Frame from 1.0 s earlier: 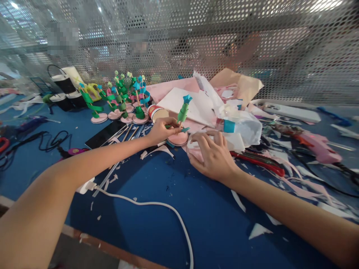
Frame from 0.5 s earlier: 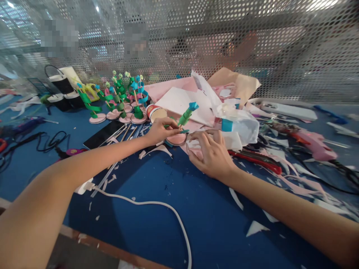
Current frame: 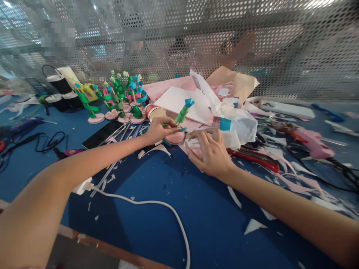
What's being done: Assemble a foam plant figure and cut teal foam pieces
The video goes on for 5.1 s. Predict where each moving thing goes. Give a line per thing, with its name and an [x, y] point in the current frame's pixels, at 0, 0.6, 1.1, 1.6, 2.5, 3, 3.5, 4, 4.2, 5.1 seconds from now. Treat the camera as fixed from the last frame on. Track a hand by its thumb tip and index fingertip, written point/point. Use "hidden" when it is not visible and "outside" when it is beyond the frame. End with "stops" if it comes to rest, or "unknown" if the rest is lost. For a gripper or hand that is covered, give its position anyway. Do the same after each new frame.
light green foam plant figure with blue top and pink base: [180, 120] [176, 97] [195, 113] [195, 117] [192, 120] [193, 126] [198, 130] [195, 128] [195, 125] [187, 126]
small teal foam piece: [183, 129] [184, 111] [199, 129] [199, 134] [196, 137] [198, 142] [200, 144] [198, 148] [199, 147] [196, 139]
left hand: [182, 129]/[177, 129] [185, 113]/[180, 112] [200, 131]/[193, 126] [199, 136]/[192, 132] [196, 139]/[189, 136] [199, 143]/[194, 138] [196, 146]/[199, 124] [196, 150]/[200, 127] [199, 149]/[199, 130] [197, 140]/[191, 135]
right hand: [188, 148]/[189, 141] [198, 141]/[205, 125] [216, 122]/[181, 129] [219, 122]/[182, 130] [213, 123]/[181, 132] [201, 132]/[182, 134] [194, 137]/[183, 133] [197, 136]/[181, 137] stops

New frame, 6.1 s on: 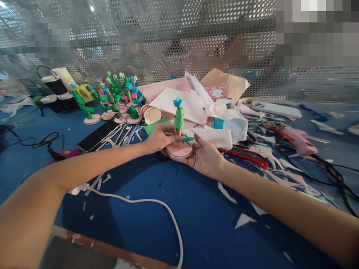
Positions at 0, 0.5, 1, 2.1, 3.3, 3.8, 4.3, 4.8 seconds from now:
light green foam plant figure with blue top and pink base: [179, 126] [179, 127] [179, 127] [178, 127] [181, 114] [145, 49] [88, 105] [97, 115]
small teal foam piece: [187, 139] [188, 140] [188, 140] [188, 139] hidden [153, 61] hidden hidden
left hand: [188, 141]/[182, 138] [187, 141]/[182, 137] [189, 141]/[183, 138] [187, 141]/[181, 138] [187, 129]/[177, 122] [151, 61]/[145, 62] [81, 114]/[79, 111] [91, 122]/[87, 123]
right hand: [193, 135]/[174, 136] [192, 135]/[176, 138] [193, 136]/[174, 137] [196, 133]/[175, 137] [195, 132]/[170, 140] [180, 138]/[164, 144] [120, 156]/[117, 150] [102, 139]/[102, 131]

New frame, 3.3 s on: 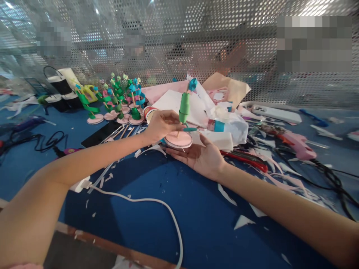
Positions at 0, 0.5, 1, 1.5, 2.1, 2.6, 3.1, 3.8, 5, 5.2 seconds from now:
light green foam plant figure with blue top and pink base: [183, 117] [150, 54] [95, 106] [103, 115] [100, 111] stops
dark green foam plant figure with blue top and pink base: [135, 105] [135, 105] [135, 105] [135, 105] [135, 105] [135, 107] [135, 108] [158, 95] [196, 143] [195, 140]
pink hot glue gun: [294, 142] [294, 142] [294, 142] [294, 142] [294, 142] [294, 142] [294, 142] [294, 142] [324, 128] [329, 120]
small teal foam piece: hidden [158, 66] hidden hidden hidden hidden hidden hidden [206, 150] [205, 148]
left hand: [189, 131]/[179, 124] [157, 66]/[151, 67] [88, 114]/[86, 111] [96, 121]/[92, 122] [94, 130]/[72, 114] unknown
right hand: [196, 134]/[172, 141] [182, 140]/[166, 144] [124, 155]/[121, 149] [106, 138]/[106, 130] [143, 123]/[144, 129] [189, 157]/[187, 156] [233, 167]/[229, 168] [252, 158]/[240, 163] [307, 139]/[337, 141] [305, 132]/[332, 134]

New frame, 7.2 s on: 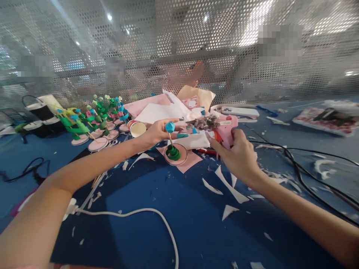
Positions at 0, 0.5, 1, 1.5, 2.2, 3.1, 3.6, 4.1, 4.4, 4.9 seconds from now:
dark green foam plant figure with blue top and pink base: [172, 145] [172, 145] [172, 145] [174, 145] [178, 147] [180, 148] [180, 147] [182, 148] stops
pink hot glue gun: [222, 125] [229, 123] [241, 119] [241, 119] [253, 123] [248, 126] [246, 126] [240, 129] [240, 128] [237, 128]
small teal foam piece: [182, 135] [181, 132] [179, 136] [177, 141] [183, 143] [188, 144] [188, 143] [189, 147] stops
left hand: [183, 138]/[184, 121] [181, 134]/[179, 125] [162, 135]/[169, 124] [176, 142]/[178, 136] [184, 144]/[181, 138] [187, 146]/[182, 141] [187, 144]/[181, 141] [188, 148]/[184, 144] stops
right hand: [208, 138]/[227, 139] [214, 136]/[233, 139] [223, 130]/[244, 135] [223, 131]/[244, 136] [231, 134]/[261, 139] [218, 137]/[246, 129] [221, 138]/[242, 125] [219, 139]/[236, 135] [218, 141]/[235, 135] [219, 141]/[233, 130]

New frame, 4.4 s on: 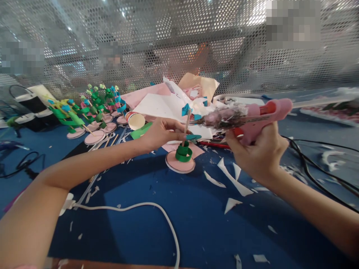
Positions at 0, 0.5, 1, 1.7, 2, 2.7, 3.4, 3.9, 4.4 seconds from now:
pink hot glue gun: [253, 115] [249, 116] [246, 117] [252, 115] [252, 116] [252, 120] [258, 117] [244, 124] [248, 120]
right hand: [224, 131]/[244, 125] [225, 132]/[241, 119] [229, 132]/[241, 126] [231, 130]/[246, 122] [234, 129]/[249, 131] [235, 131]/[253, 135] [233, 129]/[254, 128] [232, 133]/[250, 136] [231, 131]/[251, 133]

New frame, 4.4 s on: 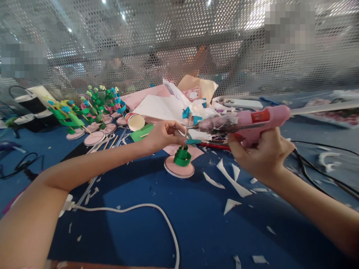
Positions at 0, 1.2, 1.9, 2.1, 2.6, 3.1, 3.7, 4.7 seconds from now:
pink hot glue gun: [246, 122] [247, 119] [243, 122] [247, 121] [244, 121] [241, 123] [244, 120] [262, 127]
left hand: [192, 144]/[185, 135] [191, 142]/[183, 130] [191, 142]/[182, 130] [190, 142]/[183, 131] [190, 142]/[182, 130] [190, 142]/[182, 130] [191, 142]/[183, 130] [191, 142]/[181, 128]
right hand: [229, 133]/[249, 135] [233, 131]/[251, 137] [232, 133]/[249, 136] [234, 132]/[251, 136] [233, 134]/[249, 135] [233, 132]/[252, 136] [233, 133]/[250, 136] [245, 126]/[277, 113]

